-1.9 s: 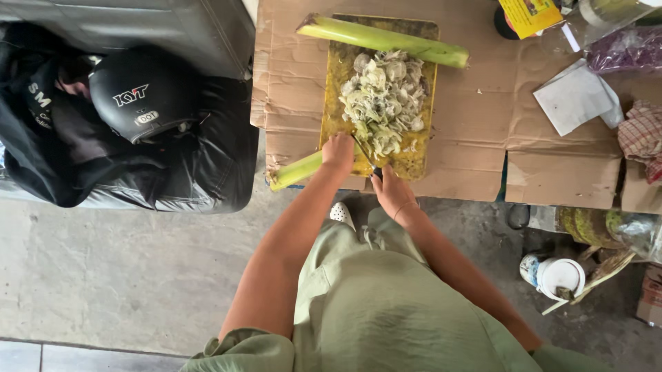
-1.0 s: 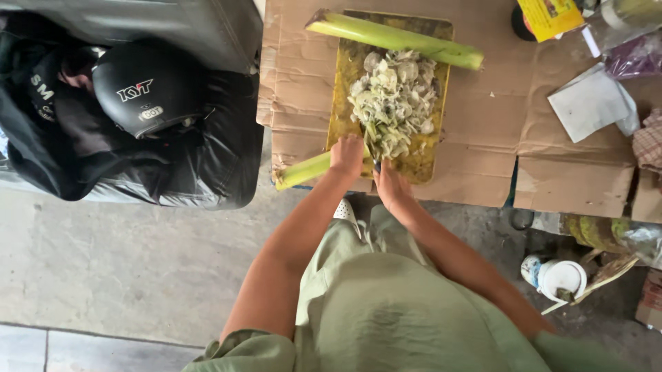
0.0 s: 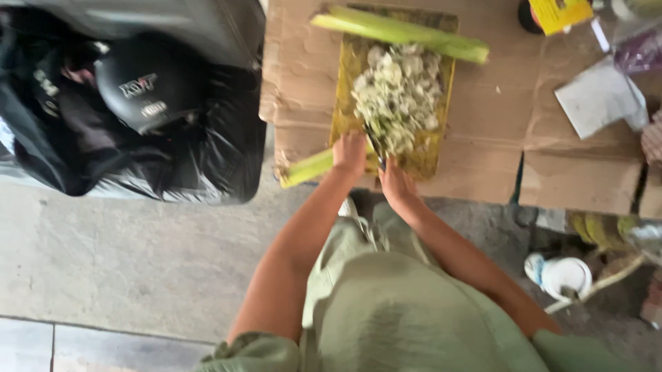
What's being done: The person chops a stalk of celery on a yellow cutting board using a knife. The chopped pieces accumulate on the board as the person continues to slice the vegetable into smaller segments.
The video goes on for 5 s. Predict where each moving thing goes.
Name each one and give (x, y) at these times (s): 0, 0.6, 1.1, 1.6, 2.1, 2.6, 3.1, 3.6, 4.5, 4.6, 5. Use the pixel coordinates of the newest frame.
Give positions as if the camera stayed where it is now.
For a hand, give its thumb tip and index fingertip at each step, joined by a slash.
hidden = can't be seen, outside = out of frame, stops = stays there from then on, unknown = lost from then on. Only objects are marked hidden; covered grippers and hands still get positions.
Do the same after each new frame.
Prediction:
left hand: (360, 152)/(362, 141) (357, 149)/(363, 128) (360, 155)/(363, 137) (360, 150)/(361, 144) (358, 150)/(362, 146) (356, 150)/(358, 128) (356, 154)/(354, 141) stops
right hand: (380, 169)/(391, 157) (388, 167)/(394, 162) (390, 174)/(395, 168) (387, 184)/(395, 173) (381, 177)/(390, 172) (385, 172)/(393, 165) (382, 184)/(393, 179) (378, 172)/(387, 167) (379, 170)/(381, 168) (382, 171)/(387, 168) (378, 181)/(389, 174)

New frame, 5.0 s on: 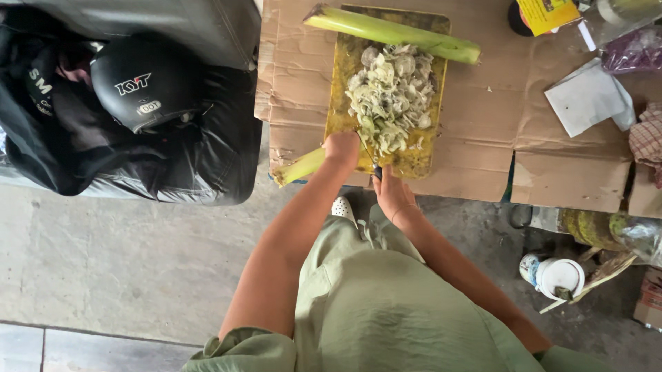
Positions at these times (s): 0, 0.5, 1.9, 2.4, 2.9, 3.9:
black-handled knife: (371, 160) (376, 165) (373, 165) (370, 154) (376, 146) (380, 162)
right hand: (374, 178)/(385, 170) (380, 183)/(389, 169) (376, 184)/(386, 179) (369, 168)/(378, 156) (383, 176)/(380, 166) (382, 178)/(391, 170)

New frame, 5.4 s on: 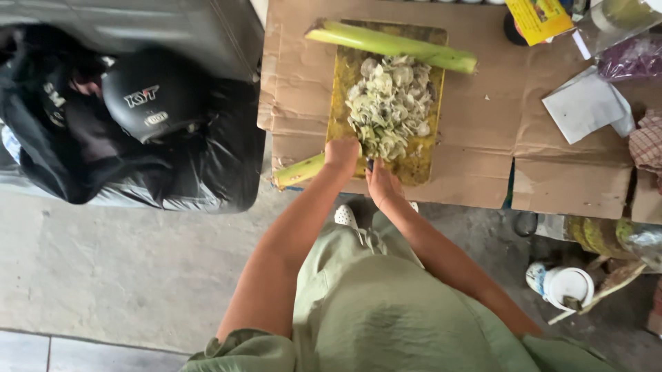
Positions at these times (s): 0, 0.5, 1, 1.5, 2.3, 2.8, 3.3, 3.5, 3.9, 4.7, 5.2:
black-handled knife: (367, 156) (372, 162) (366, 156) (366, 152) (376, 166) (373, 164) (367, 159) (372, 170) (367, 160) (371, 163) (382, 156)
right hand: (369, 171)/(377, 162) (375, 175)/(382, 175) (366, 170)/(376, 163) (367, 165)/(375, 159) (379, 180)/(389, 179) (378, 181)/(387, 178) (368, 174)/(377, 165) (372, 182)/(382, 171) (369, 172)/(378, 168) (373, 178)/(384, 165) (389, 174)/(393, 173)

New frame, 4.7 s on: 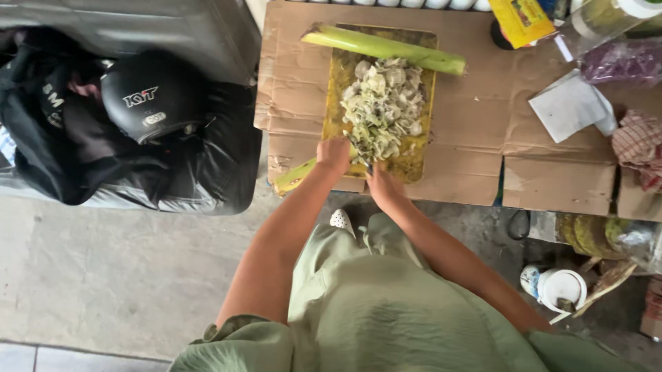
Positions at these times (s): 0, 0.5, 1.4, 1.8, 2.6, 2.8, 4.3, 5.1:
black-handled knife: (365, 161) (375, 153) (386, 127) (384, 119) (358, 132) (373, 161) (362, 153) (364, 156)
shorter pale green stalk: (313, 168) (311, 168) (309, 169) (308, 171) (300, 175) (306, 172) (318, 165) (318, 165)
left hand: (342, 158)/(343, 150) (340, 158)/(338, 141) (339, 156)/(332, 142) (339, 161)/(334, 142) (327, 172)/(329, 144) (334, 168)/(338, 145) (348, 160)/(351, 153) (350, 161)/(351, 151)
right hand: (367, 176)/(378, 163) (382, 171)/(386, 170) (396, 140)/(394, 127) (395, 135)/(398, 124) (370, 155)/(371, 139) (387, 175)/(386, 162) (364, 170)/(372, 167) (367, 172)/(376, 169)

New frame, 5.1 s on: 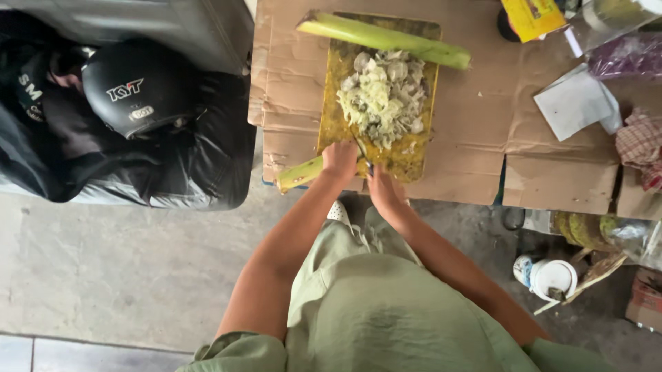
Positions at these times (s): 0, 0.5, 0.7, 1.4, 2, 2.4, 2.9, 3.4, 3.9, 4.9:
black-handled knife: (365, 158) (365, 158) (369, 167) (370, 169) (374, 167) (371, 169) (373, 176) (372, 169) (370, 169) (366, 158)
right hand: (368, 175)/(377, 171) (369, 176)/(377, 168) (372, 183)/(382, 170) (372, 184)/(382, 171) (378, 185)/(387, 183) (375, 187)/(384, 182) (376, 194)/(386, 180) (373, 186)/(384, 181) (374, 188)/(385, 179) (370, 177)/(380, 169)

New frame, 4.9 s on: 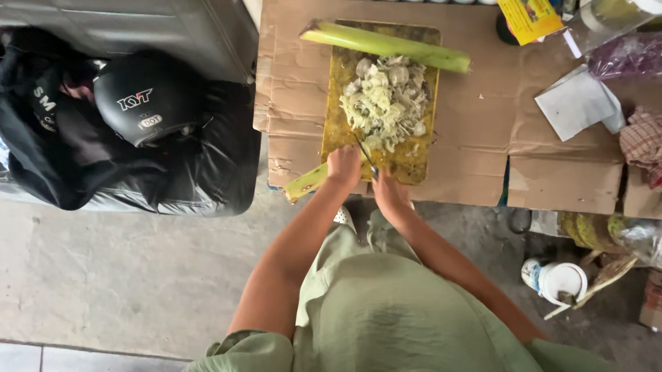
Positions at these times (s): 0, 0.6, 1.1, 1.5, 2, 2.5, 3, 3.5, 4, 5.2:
black-handled knife: (369, 162) (372, 165) (395, 172) (389, 177) (390, 177) (381, 175) (373, 163) (372, 157) (380, 169) (372, 161)
left hand: (355, 162)/(355, 152) (358, 165)/(356, 151) (356, 168)/(356, 145) (355, 165)/(357, 147) (359, 168)/(362, 140) (355, 165)/(358, 155) stops
right hand: (374, 181)/(383, 173) (376, 182)/(385, 175) (400, 190)/(407, 189) (390, 196)/(399, 193) (394, 197)/(401, 192) (384, 194)/(394, 185) (374, 176)/(384, 165) (374, 169)/(382, 167) (383, 185)/(390, 177) (374, 173)/(382, 167)

